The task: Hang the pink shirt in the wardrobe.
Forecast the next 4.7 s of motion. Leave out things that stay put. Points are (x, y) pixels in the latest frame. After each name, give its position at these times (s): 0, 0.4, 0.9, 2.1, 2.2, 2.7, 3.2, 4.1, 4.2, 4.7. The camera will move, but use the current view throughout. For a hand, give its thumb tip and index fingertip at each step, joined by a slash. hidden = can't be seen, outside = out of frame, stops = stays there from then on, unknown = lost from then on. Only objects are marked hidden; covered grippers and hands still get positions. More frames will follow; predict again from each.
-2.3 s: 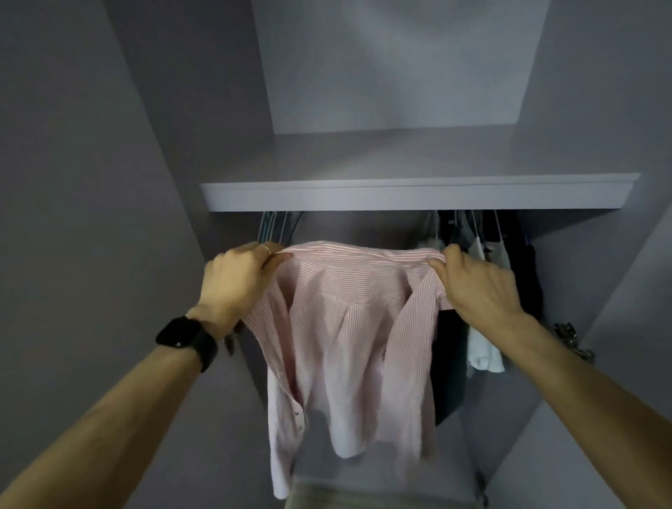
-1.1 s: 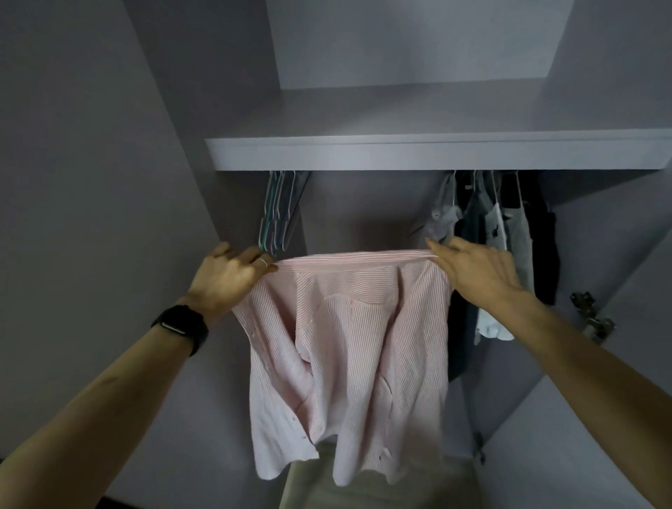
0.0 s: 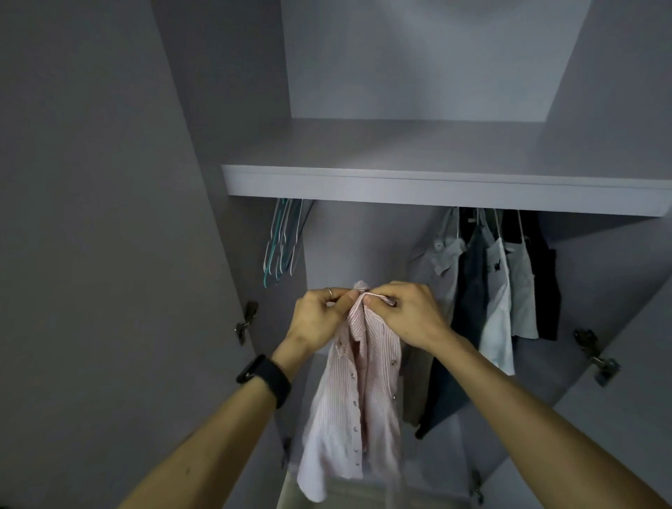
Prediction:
pink striped shirt: (355, 388) (340, 415) (285, 402) (241, 397) (242, 392) (304, 419) (418, 507) (392, 464) (388, 435) (388, 395)
white wire hanger: hidden hidden hidden (326, 223) (338, 224) (375, 293) (406, 409) (418, 388) (432, 361) (466, 341)
left hand: (355, 292)/(360, 292) (337, 311)/(338, 304) (266, 319)/(258, 310) (212, 300)/(211, 286) (211, 299)/(208, 289) (300, 348)/(296, 346) (357, 434)/(362, 427) (401, 397)/(388, 390) (374, 379)/(357, 373) (340, 305)/(325, 312)
right hand: (367, 296)/(368, 301) (351, 311)/(353, 306) (324, 305)/(332, 307) (331, 227)/(336, 238) (344, 230)/(345, 241) (422, 319)/(435, 348) (450, 434)/(438, 435) (419, 390)/(420, 388) (443, 361)/(445, 366) (475, 337)/(472, 352)

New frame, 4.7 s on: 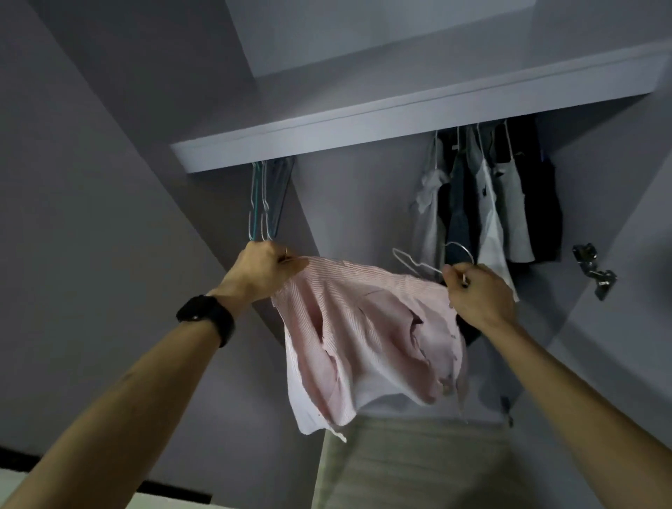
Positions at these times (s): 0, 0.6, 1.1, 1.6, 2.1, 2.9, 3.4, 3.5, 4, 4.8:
pink striped shirt: (362, 336) (369, 358) (363, 366) (353, 357) (361, 348) (304, 319) (288, 334) (292, 334) (310, 333) (291, 335)
white wire hanger: (441, 275) (423, 325) (396, 326) (379, 299) (394, 254) (298, 196) (263, 253) (267, 250) (301, 233) (290, 254)
left hand: (302, 259)/(292, 268) (359, 267)/(355, 275) (354, 273)/(349, 276) (359, 284)/(356, 270) (377, 234)/(370, 227) (270, 181)/(267, 176) (232, 234)/(231, 221) (230, 238)/(234, 215) (266, 208)/(273, 185) (265, 236)/(259, 226)
right hand: (450, 270)/(449, 285) (417, 303)/(424, 325) (375, 296)/(385, 316) (371, 270)/(363, 282) (397, 213)/(400, 212) (364, 282)/(368, 280) (353, 176)/(356, 181) (346, 171)/(349, 176) (330, 173)/(336, 180) (316, 242)/(329, 239)

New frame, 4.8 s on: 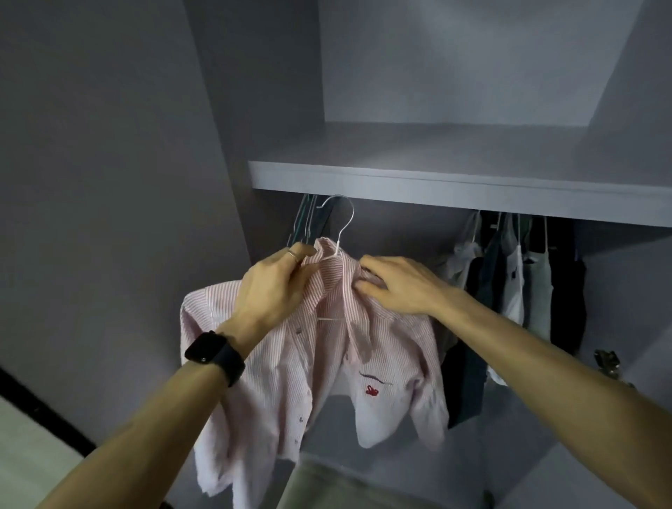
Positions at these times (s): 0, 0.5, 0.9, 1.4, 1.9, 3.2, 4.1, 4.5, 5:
pink striped shirt: (313, 362) (333, 364) (342, 359) (342, 363) (339, 360) (328, 380) (365, 381) (388, 373) (395, 330)
white wire hanger: (331, 285) (334, 259) (345, 264) (353, 270) (332, 281) (339, 277) (364, 298) (389, 277) (415, 246)
left hand: (316, 263)/(312, 253) (312, 245)/(302, 227) (346, 237)/(348, 231) (355, 244)/(357, 235) (325, 252)/(322, 252) (344, 271)/(342, 270) (355, 277)/(355, 267) (337, 217)/(345, 177) (360, 194)/(355, 161)
right hand: (356, 280)/(369, 281) (360, 247)/(371, 253) (364, 263)/(361, 248) (367, 263)/(372, 260) (418, 288)/(413, 289) (353, 274)/(356, 272) (380, 298)/(386, 298) (394, 277)/(399, 285) (411, 256)/(417, 263)

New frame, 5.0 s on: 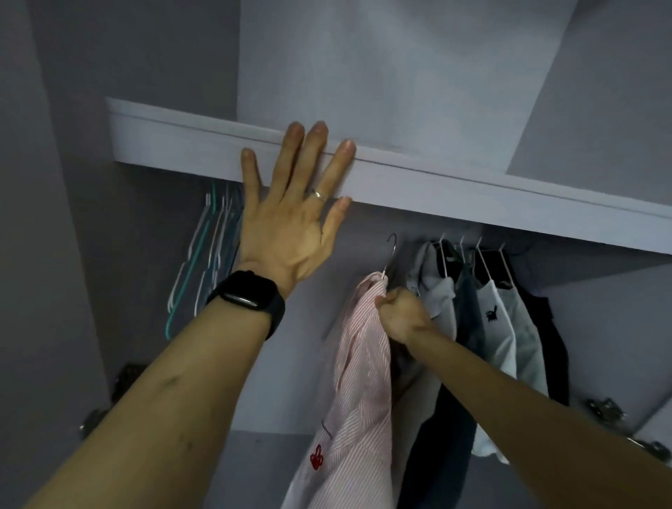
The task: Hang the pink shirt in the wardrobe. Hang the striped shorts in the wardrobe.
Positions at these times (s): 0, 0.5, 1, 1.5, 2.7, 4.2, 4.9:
pink striped shirt: (352, 404) (359, 358) (373, 357) (389, 376) (457, 338) stops
white wire hanger: (382, 283) (417, 246) (413, 246) hidden hidden hidden hidden
left hand: (342, 197)/(340, 142) (339, 196)/(336, 144) (340, 195)/(335, 146) (335, 205)/(331, 147) outside unknown
right hand: (380, 296)/(384, 306) (413, 250)/(419, 254) (410, 252)/(419, 253) (405, 341)/(407, 329) unknown

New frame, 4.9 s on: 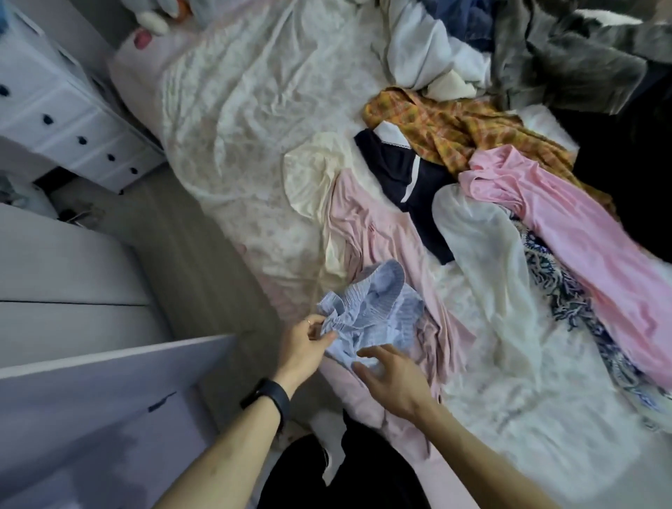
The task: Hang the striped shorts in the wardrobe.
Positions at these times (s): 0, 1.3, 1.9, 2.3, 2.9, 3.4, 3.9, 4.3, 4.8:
blue striped shorts: (373, 315) outside outside outside hidden hidden hidden hidden outside
left hand: (338, 333)/(333, 328) outside outside outside unknown
right hand: (353, 363)/(358, 352) outside outside outside outside outside outside unknown

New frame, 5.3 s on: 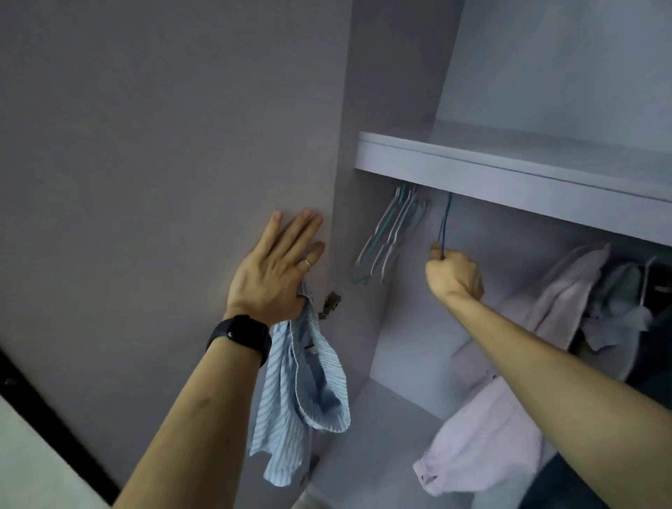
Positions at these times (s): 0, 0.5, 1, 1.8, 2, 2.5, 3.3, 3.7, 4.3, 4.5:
blue striped shorts: (296, 394) (333, 446) outside outside outside outside (505, 504) (429, 471) (458, 495) (466, 494)
blue hanger: (443, 231) (506, 403) (490, 469) (566, 492) (582, 454) (557, 484) (538, 418) (494, 421) (495, 420) (493, 411)
left hand: (307, 287)/(321, 234) (349, 353)/(361, 333) (412, 474)/(416, 459) (397, 438)/(419, 425) (415, 420)/(427, 423) (376, 354)/(386, 355) (518, 388)/(519, 394) (520, 392)/(484, 398) (518, 391)/(495, 404) (511, 382)/(492, 395)
right hand: (438, 244)/(435, 262) (520, 453)/outside outside (606, 479)/outside (620, 491)/outside (541, 455)/(577, 501) (555, 365)/(547, 374) (590, 480)/(579, 468) (574, 482)/(564, 457) (564, 469)/(551, 455)

